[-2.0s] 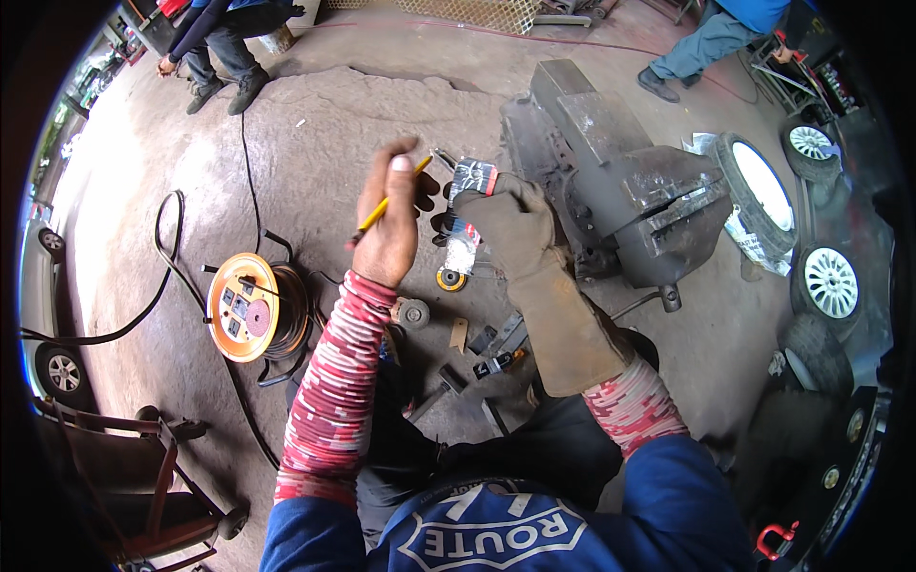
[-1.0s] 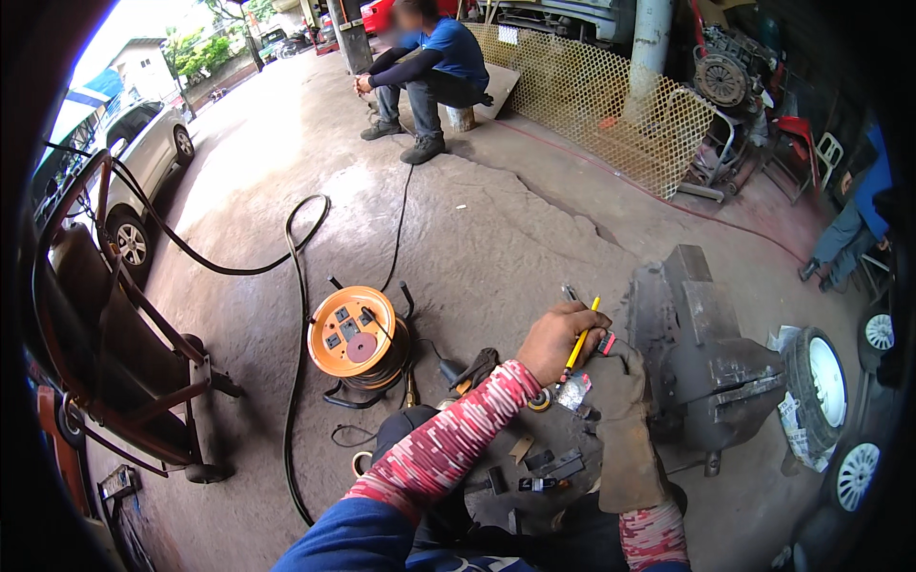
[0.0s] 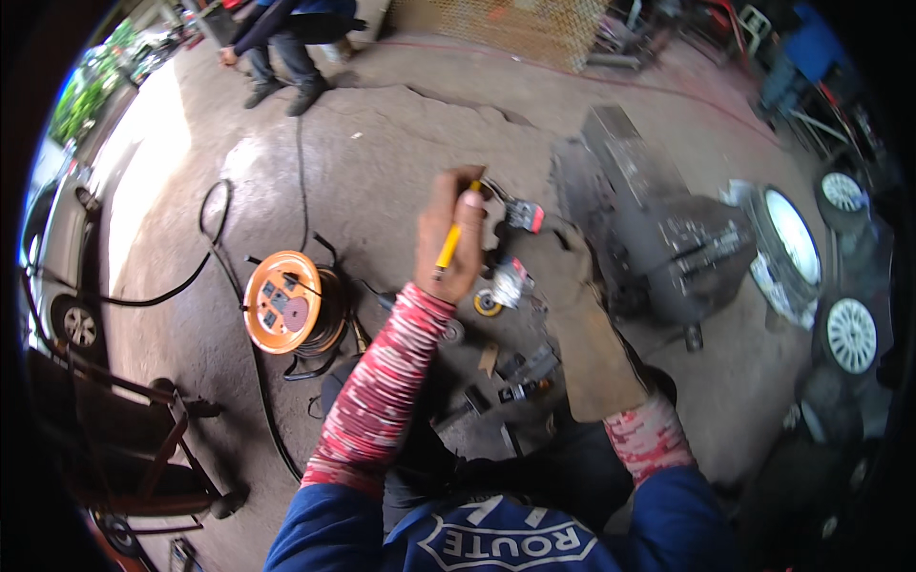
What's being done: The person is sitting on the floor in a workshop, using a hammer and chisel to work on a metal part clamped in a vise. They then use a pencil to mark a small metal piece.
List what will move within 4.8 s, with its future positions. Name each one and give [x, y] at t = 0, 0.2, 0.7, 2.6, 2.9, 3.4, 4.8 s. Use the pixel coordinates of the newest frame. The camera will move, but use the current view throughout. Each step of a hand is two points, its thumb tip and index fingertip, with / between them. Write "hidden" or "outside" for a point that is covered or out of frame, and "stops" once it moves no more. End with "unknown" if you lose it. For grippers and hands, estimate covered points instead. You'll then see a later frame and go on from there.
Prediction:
yellow pencil: [457, 229] [463, 234] [455, 218] [491, 202] [457, 182] [462, 192] [465, 187]
black and red cardboard template: [525, 216] [528, 210] [530, 212] [521, 225] [493, 211] [492, 218] [505, 225]
flat silver metal plate: [512, 276] [514, 270] [515, 271] [515, 269] [517, 250] [512, 253] [527, 258]
left hand: [473, 194]/[479, 174] [490, 212]/[499, 196] [508, 221]/[505, 212] [504, 237]/[500, 239] [472, 221]/[478, 204] [470, 224]/[473, 214] [475, 204]/[483, 204]
right hand: [525, 233]/[513, 223] [536, 224]/[514, 217] [528, 233]/[513, 224] [531, 217]/[519, 221] [546, 219]/[514, 221] stops

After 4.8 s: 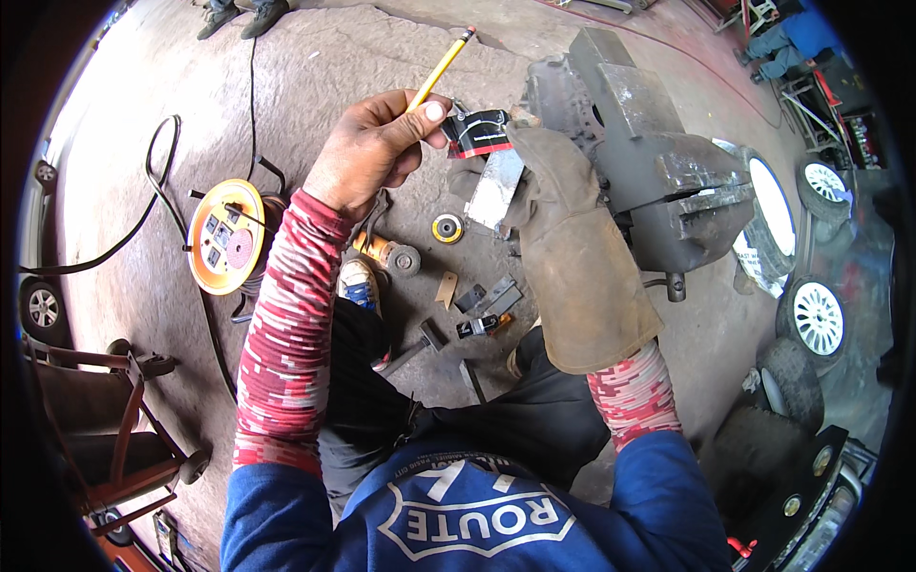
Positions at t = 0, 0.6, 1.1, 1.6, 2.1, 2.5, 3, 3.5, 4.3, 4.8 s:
yellow pencil: [429, 84] [440, 102] [445, 94] [443, 93] [429, 82] [430, 83] [439, 84] [449, 93] [414, 95] [330, 114]
black and red cardboard template: [477, 133] [479, 127] [477, 127] [466, 138] [457, 115] [451, 112] [451, 119] [449, 127] [455, 136] [467, 123]
flat silver metal plate: [501, 174] [504, 168] [504, 168] [493, 172] [469, 156] [463, 158] [453, 171] [446, 180] [445, 184] [461, 164]
left hand: [441, 103]/[451, 108] [456, 137]/[457, 147] [456, 139]/[458, 147] [461, 136]/[456, 133] [454, 110]/[447, 121] [463, 140]/[455, 129] [451, 147]/[449, 142] [448, 162]/[443, 147] [423, 92]/[428, 131] [405, 94]/[408, 114]
right hand: [524, 124]/[486, 133] [520, 122]/[483, 128] [519, 121]/[493, 126] [508, 126]/[492, 127] [495, 134]/[488, 128] [483, 144]/[476, 141] [486, 152]/[472, 148] [487, 166]/[476, 168] [491, 140]/[487, 146] [494, 137]/[496, 135]

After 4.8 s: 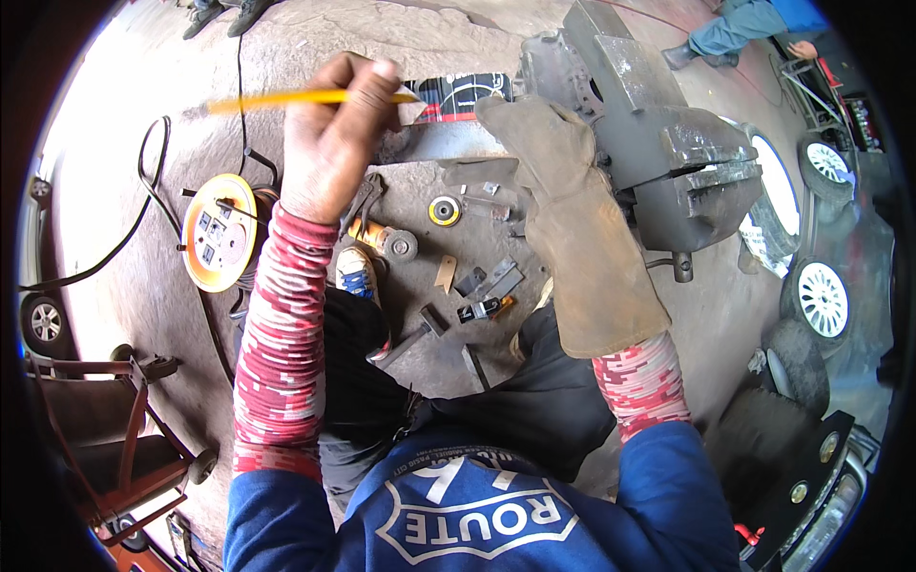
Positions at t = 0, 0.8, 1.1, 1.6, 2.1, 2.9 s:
yellow pencil: [305, 97] [356, 141] [349, 142] [346, 141] stops
flat silver metal plate: [451, 142] [471, 133] [468, 137] stops
left hand: [384, 70]/[389, 91] [433, 128]/[428, 128] stops
right hand: [485, 111]/[487, 111] [504, 103]/[487, 94] [489, 107]/[488, 102] [489, 103]/[487, 99] [496, 118]/[493, 107] [503, 108]/[488, 102]

